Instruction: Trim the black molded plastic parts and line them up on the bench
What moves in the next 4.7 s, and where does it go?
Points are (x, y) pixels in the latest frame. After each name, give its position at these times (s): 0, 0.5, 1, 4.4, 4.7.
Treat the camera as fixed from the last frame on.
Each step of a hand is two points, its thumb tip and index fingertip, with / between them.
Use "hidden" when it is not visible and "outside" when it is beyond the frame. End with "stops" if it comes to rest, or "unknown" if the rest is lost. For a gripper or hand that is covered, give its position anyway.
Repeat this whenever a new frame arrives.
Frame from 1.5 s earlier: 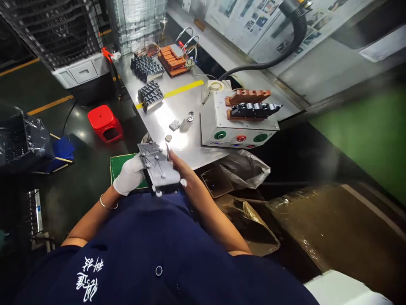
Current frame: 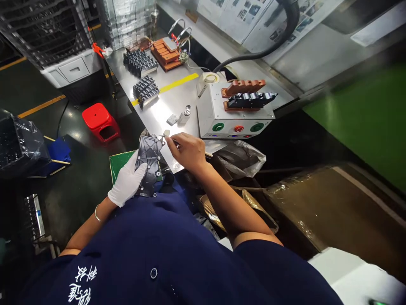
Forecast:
black molded plastic part: (150, 165) (139, 166) (149, 173) hidden (145, 165)
slim trimming knife: (175, 141) (203, 161) (199, 172) (224, 213) (187, 161)
left hand: (146, 164)/(143, 149) (134, 166)/(131, 155) (144, 172)/(142, 162) unknown
right hand: (166, 139)/(170, 145) (194, 163)/(191, 169) (192, 174)/(189, 178) (217, 186)/(212, 189) (182, 161)/(183, 165)

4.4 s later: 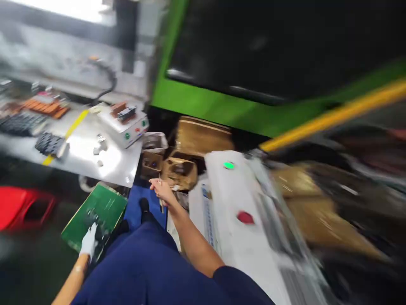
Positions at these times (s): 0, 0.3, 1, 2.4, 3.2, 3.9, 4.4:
black molded plastic part: hidden (102, 212) (111, 195) (123, 187) (122, 189) stops
slim trimming knife: (160, 195) (130, 178) (114, 165) (134, 152) (138, 157) (138, 158) (139, 163)
right hand: (151, 179)/(151, 183) (123, 182)/(127, 182) (111, 166)/(112, 169) (117, 158)/(121, 160) (124, 169)/(129, 170) stops

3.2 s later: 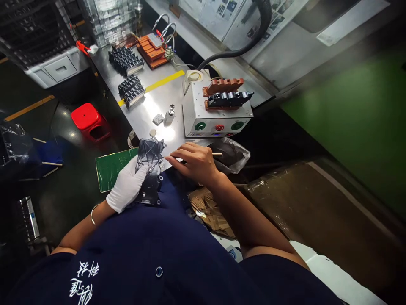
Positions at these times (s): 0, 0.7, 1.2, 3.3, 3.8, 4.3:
black molded plastic part: (150, 171) (148, 170) (148, 170) (134, 155) (131, 159) (135, 151)
slim trimming knife: (192, 156) (191, 158) (187, 163) (162, 161) (159, 160) (183, 160)
left hand: (148, 165)/(150, 155) (145, 164)/(147, 155) (145, 164)/(146, 155) (136, 160)/(131, 146) (130, 163)/(126, 151) (136, 162)/(133, 157)
right hand: (167, 156)/(171, 160) (167, 155)/(170, 159) (167, 158)/(169, 162) (160, 161)/(157, 161) (152, 160)/(150, 158) (162, 159)/(163, 146)

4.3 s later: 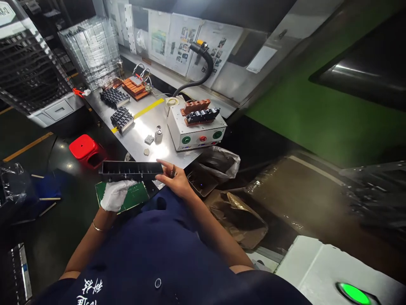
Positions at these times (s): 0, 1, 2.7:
black molded plastic part: (131, 170) (119, 166) hidden
slim trimming knife: (173, 172) (153, 178) (163, 182)
left hand: (132, 179)/(129, 175) (136, 158)/(111, 150) unknown
right hand: (154, 174)/(154, 162) (154, 174)/(153, 180) (156, 184)/(155, 183)

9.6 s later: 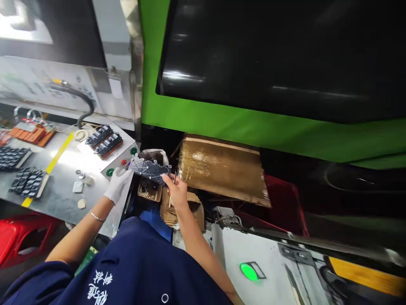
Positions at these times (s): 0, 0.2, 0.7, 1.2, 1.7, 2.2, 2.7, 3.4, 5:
black molded plastic part: (150, 169) (102, 205) (60, 288) outside outside outside outside outside hidden
slim trimming knife: (174, 185) (137, 208) (89, 263) outside outside outside outside outside outside
left hand: (131, 171)/(126, 166) (107, 203)/(108, 197) (55, 287)/(63, 268) outside/(35, 303) outside outside outside outside unknown
right hand: (162, 176)/(162, 178) (123, 203)/(127, 202) (85, 270)/(84, 266) outside outside outside outside outside outside

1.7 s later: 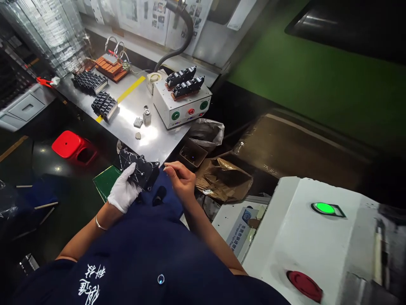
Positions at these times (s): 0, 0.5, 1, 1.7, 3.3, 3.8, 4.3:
black molded plastic part: (138, 169) (134, 176) (130, 177) (132, 177) hidden hidden (121, 199)
slim trimming knife: (169, 167) (162, 178) (157, 191) (155, 181) (132, 193) (133, 197) (133, 187)
left hand: (135, 167)/(138, 162) (134, 178)/(135, 174) (130, 180)/(132, 176) (129, 175)/(131, 172) unknown
right hand: (167, 167)/(162, 167) (162, 178)/(157, 184) (150, 207)/(161, 197) (148, 191)/(155, 185) (130, 192)/(130, 195) (131, 198)/(134, 200) (128, 187)/(131, 187)

